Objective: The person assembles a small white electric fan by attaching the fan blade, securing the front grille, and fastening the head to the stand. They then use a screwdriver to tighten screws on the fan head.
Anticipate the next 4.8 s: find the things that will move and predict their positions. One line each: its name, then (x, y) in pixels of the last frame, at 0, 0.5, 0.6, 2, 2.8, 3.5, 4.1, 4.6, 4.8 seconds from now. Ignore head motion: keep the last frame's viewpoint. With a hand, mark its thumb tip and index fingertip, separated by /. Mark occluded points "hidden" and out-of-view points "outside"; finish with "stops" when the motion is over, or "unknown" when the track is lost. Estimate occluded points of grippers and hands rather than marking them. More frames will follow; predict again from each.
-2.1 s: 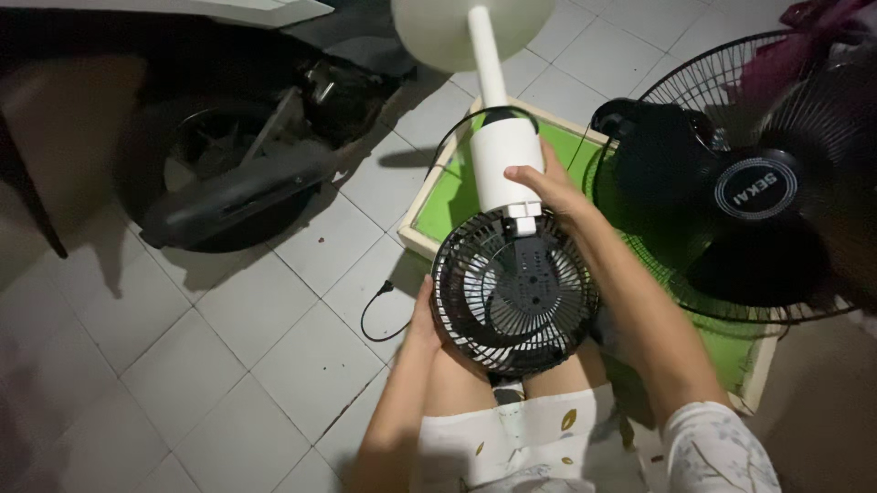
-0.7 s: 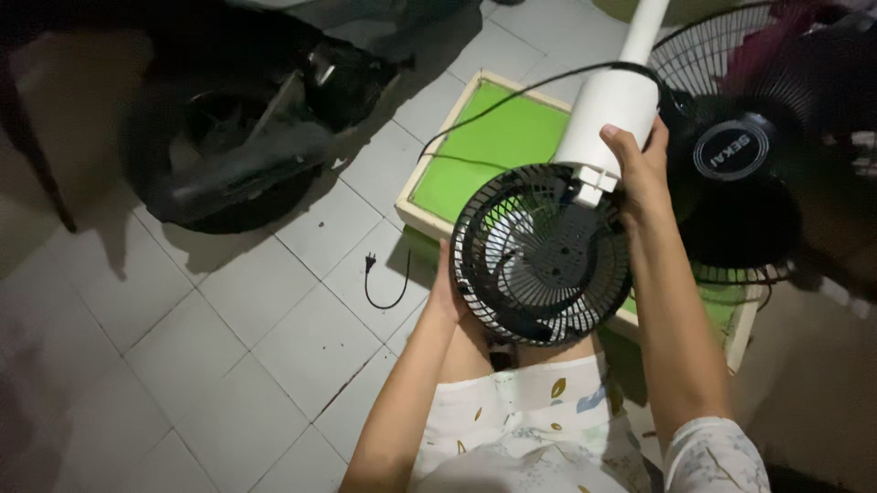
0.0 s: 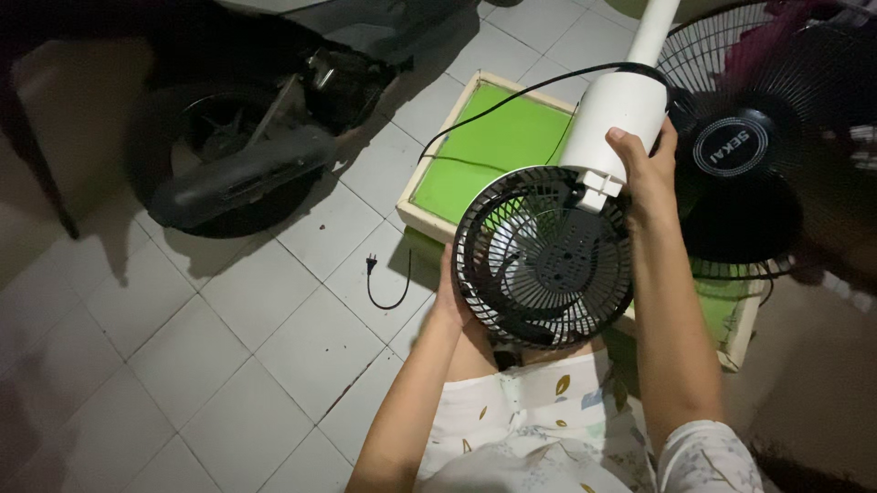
small white stand fan with black grille: (581, 210) (570, 205) (561, 201) (563, 202) (563, 202) (563, 200) (568, 224) (568, 232) (563, 237)
left hand: (447, 241)/(484, 234) (435, 244)/(472, 234) (428, 246)/(461, 234) (423, 245)/(455, 224) (424, 245)/(462, 224) (428, 244)/(461, 228) (462, 227)/(474, 215) (465, 256)/(476, 220) (460, 254)/(474, 217)
right hand: (616, 137)/(656, 114) (606, 127)/(642, 104) (595, 125)/(631, 105) (600, 129)/(625, 115) (600, 129)/(629, 110) (597, 128)/(629, 102) (589, 162)/(629, 115) (589, 175)/(638, 124) (583, 188)/(650, 128)

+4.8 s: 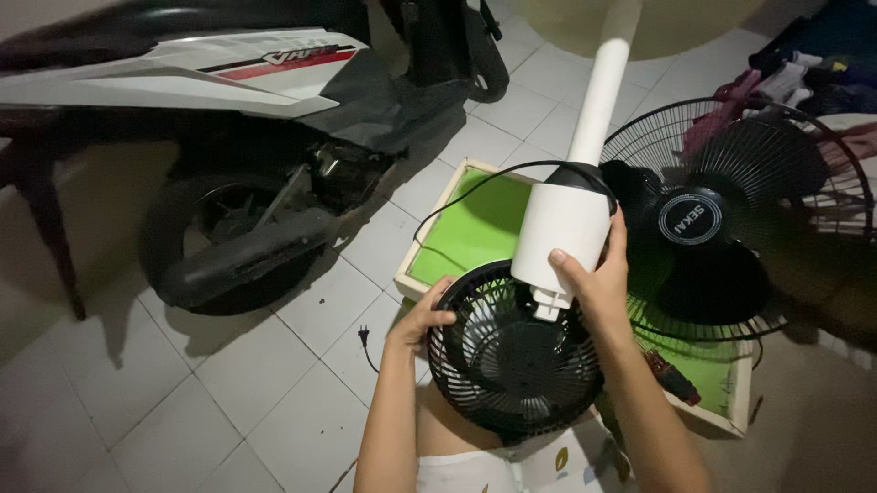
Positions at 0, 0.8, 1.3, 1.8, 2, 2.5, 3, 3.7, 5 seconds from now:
small white stand fan with black grille: (545, 297) (544, 291) (528, 279) (497, 265) (487, 271) (488, 275) (492, 278) (500, 291) (485, 265)
left hand: (452, 317)/(464, 282) (463, 309)/(468, 282) (451, 286)/(464, 266) (425, 275)/(445, 272) (417, 281)/(440, 266) (413, 294)/(438, 268) (412, 298)/(440, 273) (422, 311)/(441, 274) (422, 276)/(433, 278)
right hand: (556, 253)/(608, 200) (574, 282)/(568, 267) (570, 284)/(563, 267) (579, 256)/(552, 252) (594, 266)/(557, 258) (598, 311)/(581, 253) (615, 292)/(584, 250) (593, 301)/(571, 262) (553, 262)/(536, 254)

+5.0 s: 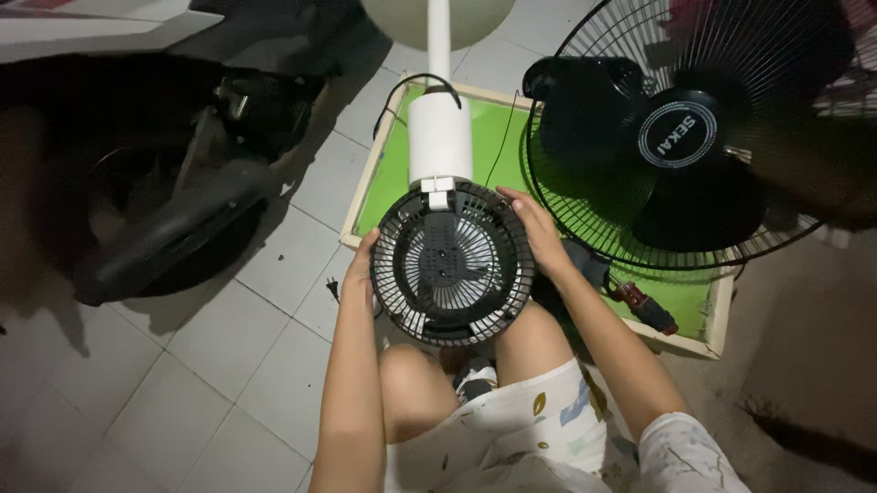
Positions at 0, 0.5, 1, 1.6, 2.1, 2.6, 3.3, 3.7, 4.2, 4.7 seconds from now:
small white stand fan with black grille: (443, 208) (460, 205) (462, 205) (457, 207) (457, 210) (457, 211) (455, 213) (464, 212) (467, 208) (464, 203)
left hand: (376, 228)/(391, 225) (395, 216)/(406, 212) (400, 217)/(402, 211) (493, 261)/(469, 219) (488, 266)/(469, 229) (484, 268)/(457, 238) (402, 288)/(396, 280) (398, 273)/(379, 274) (476, 265)/(459, 232) (472, 258)/(453, 226)
right hand: (517, 201)/(498, 192) (528, 210)/(513, 201) (528, 213)/(511, 206) (526, 216)/(510, 210) (523, 218)/(511, 215) (455, 162)/(481, 157) (449, 169)/(473, 131) (470, 165)/(488, 141) (474, 163)/(484, 149) (540, 238)/(542, 220)

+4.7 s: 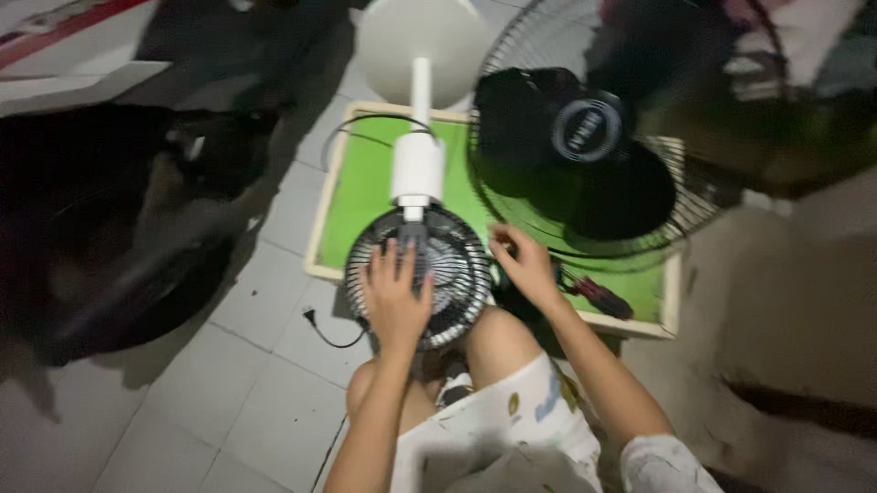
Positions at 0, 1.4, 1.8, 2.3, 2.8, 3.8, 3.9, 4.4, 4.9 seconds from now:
screwdriver with red and black handle: (588, 289) (588, 289) (588, 289) (588, 289) (588, 289) (585, 292) (585, 293) (624, 302) (646, 323)
left hand: (429, 272)/(409, 245) (429, 275)/(431, 250) (458, 295)/(444, 258) (469, 313)/(458, 267) (447, 298)/(441, 278) (437, 291)/(437, 276) stops
right hand: (493, 246)/(493, 229) (644, 301)/(645, 292) (622, 288)/(623, 277) (613, 280)/(617, 277) (467, 286)/(467, 271) (585, 309)/(601, 285) (589, 312)/(600, 287) (638, 318)/(636, 292) (651, 342)/(659, 312)

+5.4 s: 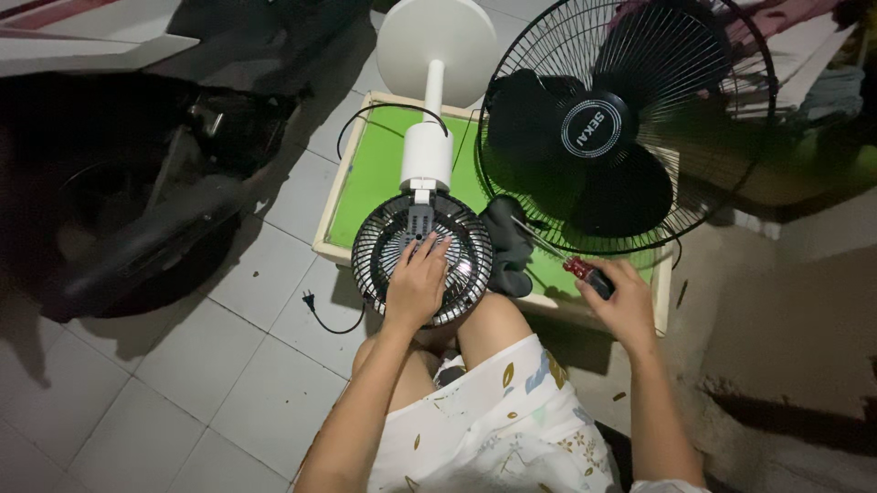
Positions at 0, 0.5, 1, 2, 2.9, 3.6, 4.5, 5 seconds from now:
screwdriver with red and black handle: (578, 268) (587, 264) (543, 269) (540, 273) (580, 290) (522, 287) hidden hidden
dark gray cloth: (506, 246) (489, 253) stops
left hand: (445, 266)/(442, 260) (435, 269)/(441, 255) (433, 266)/(438, 249) (432, 272)/(439, 261) (461, 315)/(445, 267) (460, 324)/(448, 271) (463, 317)/(448, 270) (454, 302)/(449, 265)
right hand: (579, 285)/(591, 264) (597, 285)/(603, 259) (559, 287)/(557, 261) (557, 287)/(551, 267) (600, 302)/(594, 276) (532, 303)/(532, 271) (487, 303)/(455, 278) (453, 298)/(461, 274)

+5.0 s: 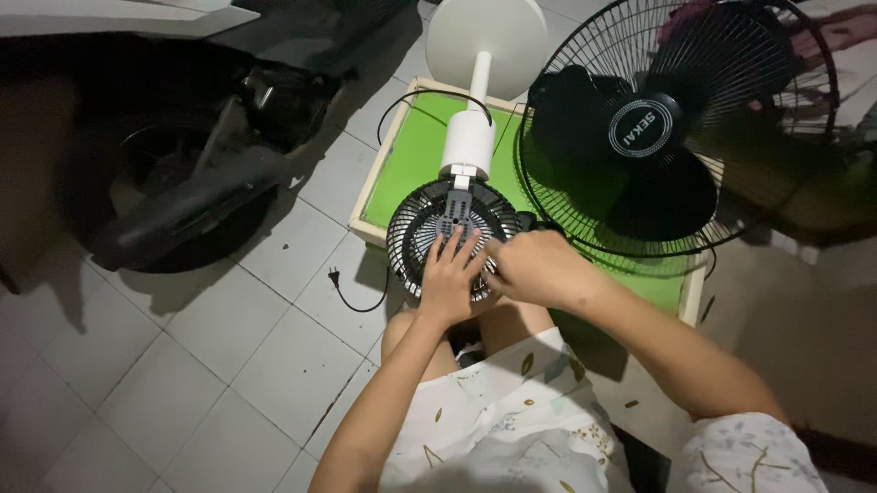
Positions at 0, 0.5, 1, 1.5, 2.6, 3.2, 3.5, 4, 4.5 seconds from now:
screwdriver with red and black handle: hidden hidden (498, 284) (503, 281) (517, 263) (518, 268) (521, 279) (519, 279) (531, 273)
left hand: (486, 286)/(485, 249) (484, 273)/(486, 248) (504, 300)/(496, 266) (504, 285)/(500, 266) (494, 290)/(498, 276) (489, 296)/(494, 283) (504, 291)/(499, 280) (493, 288)/(502, 278) (503, 289)/(502, 278)
right hand: (492, 278)/(501, 256) (500, 261)/(532, 246) (510, 303)/(505, 269) (503, 273)/(510, 234) (506, 285)/(533, 252) (505, 281)/(508, 247) (514, 295)/(511, 269) (494, 274)/(518, 269) (510, 275)/(533, 258)

